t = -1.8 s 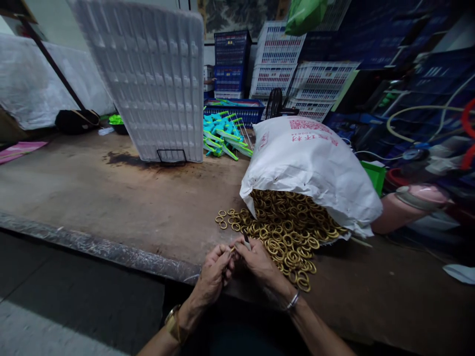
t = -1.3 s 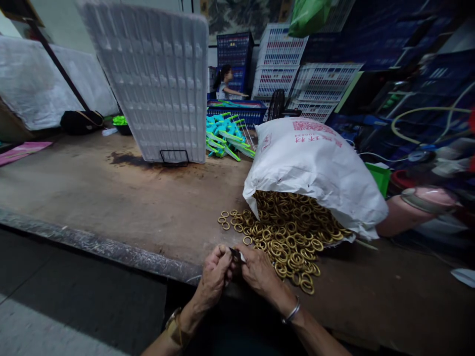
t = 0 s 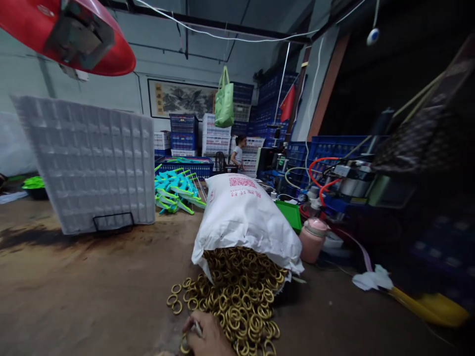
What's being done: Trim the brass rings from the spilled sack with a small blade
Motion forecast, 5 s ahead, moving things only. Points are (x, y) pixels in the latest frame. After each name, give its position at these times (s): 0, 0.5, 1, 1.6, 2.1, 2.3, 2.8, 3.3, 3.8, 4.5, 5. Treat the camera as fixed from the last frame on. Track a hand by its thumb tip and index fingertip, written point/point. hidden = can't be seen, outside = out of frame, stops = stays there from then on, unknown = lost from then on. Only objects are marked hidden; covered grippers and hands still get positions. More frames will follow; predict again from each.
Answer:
small blade with white wrapped handle: (197, 327) (203, 326) (206, 326) (197, 355) (199, 327) (190, 312) (185, 309) (199, 330) (211, 343) (209, 354) outside
bunch of brass rings: hidden hidden (190, 351) outside outside outside outside outside outside outside outside
brass ring: hidden hidden hidden hidden hidden hidden hidden (189, 344) outside outside outside
right hand: (195, 338)/(184, 332) (194, 335)/(191, 333) (192, 336)/(195, 347) outside (211, 335)/(201, 333) (202, 317)/(196, 311) (196, 308)/(193, 299) (195, 336)/(190, 339) (199, 345)/outside outside outside

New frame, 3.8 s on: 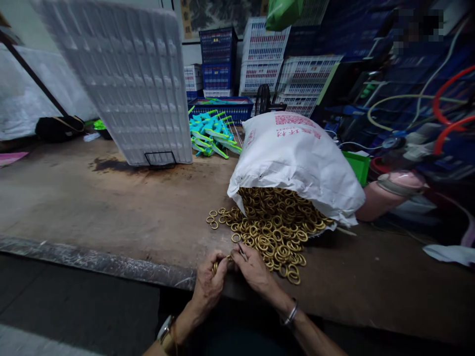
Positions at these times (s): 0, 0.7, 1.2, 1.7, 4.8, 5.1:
small blade with white wrapped handle: (242, 252) (240, 258) (235, 265) (233, 267) hidden hidden
left hand: (229, 259)/(230, 264) (229, 258)/(228, 269) (228, 261)/(224, 272) (224, 264)/(221, 274) unknown
right hand: (232, 251)/(234, 260) (240, 260)/(235, 265) (244, 272)/(233, 268) (242, 274)/(232, 269) unknown

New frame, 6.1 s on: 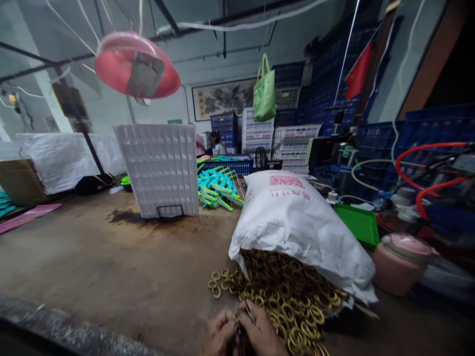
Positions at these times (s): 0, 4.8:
small blade with white wrapped handle: (249, 312) (284, 350)
right hand: (238, 309)/(238, 317) (265, 337)/(261, 345)

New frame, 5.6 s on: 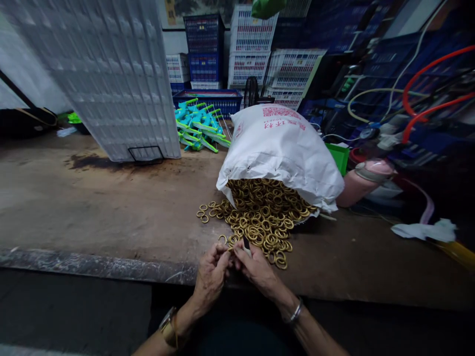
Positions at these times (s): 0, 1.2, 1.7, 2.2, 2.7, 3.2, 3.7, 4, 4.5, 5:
small blade with white wrapped handle: (246, 246) (232, 260) (232, 258) (235, 256) (230, 258) (231, 255) (239, 252) (240, 254) (240, 251) (229, 261)
bunch of brass rings: (229, 250) (223, 260) (223, 261) (224, 270) (200, 259) (203, 269) hidden hidden hidden hidden
brass ring: hidden hidden hidden hidden hidden hidden (230, 257) (228, 256) (225, 259) (220, 263)
left hand: (231, 251)/(232, 255) (227, 255)/(227, 262) (226, 258)/(227, 266) (223, 273)/(227, 284) (200, 254)/(201, 251) (206, 250)/(207, 256) (224, 255)/(223, 252) (228, 254)/(225, 264) (222, 256)/(225, 267) (221, 255)/(222, 268)
right hand: (234, 246)/(235, 255) (241, 265)/(231, 262) (238, 263)/(232, 263) (244, 263)/(235, 260) (239, 264)/(231, 255) (239, 262)/(234, 247) (236, 255)/(234, 253) (231, 253)/(232, 257) (230, 248)/(229, 260) (237, 268)/(226, 265)

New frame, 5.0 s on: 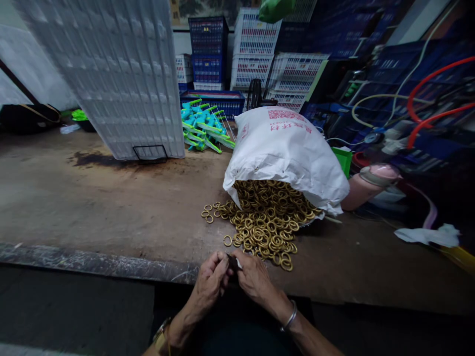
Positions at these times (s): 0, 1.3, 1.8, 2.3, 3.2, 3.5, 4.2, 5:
small blade with white wrapped handle: (235, 262) hidden hidden hidden (245, 243) (234, 256) (224, 257) (198, 210)
bunch of brass rings: hidden hidden hidden hidden (228, 256) (225, 266) (216, 270) (197, 264)

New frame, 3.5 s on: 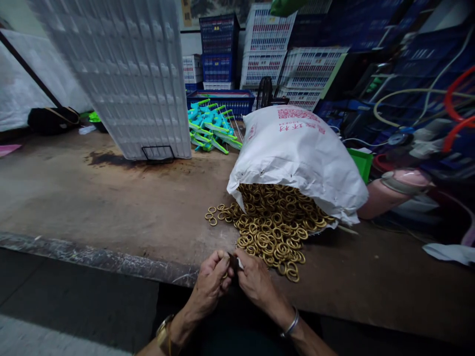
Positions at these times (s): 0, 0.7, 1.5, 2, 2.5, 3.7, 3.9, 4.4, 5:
small blade with white wrapped handle: (236, 262) (225, 262) (201, 212) (207, 219) (220, 220) (234, 244) (234, 245) (233, 247) (223, 258)
bunch of brass rings: (226, 272) (216, 276) (197, 268) (201, 273) hidden hidden hidden hidden hidden
brass ring: hidden hidden hidden hidden hidden (220, 251) (220, 254) (220, 259) (215, 260)
left hand: (228, 255)/(228, 265) (218, 258)/(219, 271) (199, 255)/(205, 254) (208, 256)/(208, 257) (214, 248)/(213, 254) (220, 255)/(223, 252) (221, 254)/(221, 255) (220, 257)/(220, 266) (217, 254)/(216, 264)
right hand: (240, 265)/(233, 267) (235, 264)/(228, 262) (210, 212)/(208, 211) (217, 221)/(213, 219) (226, 225)/(223, 223) (223, 245)/(228, 253) (224, 245)/(227, 254) (222, 249)/(225, 256) (232, 265)/(222, 261)

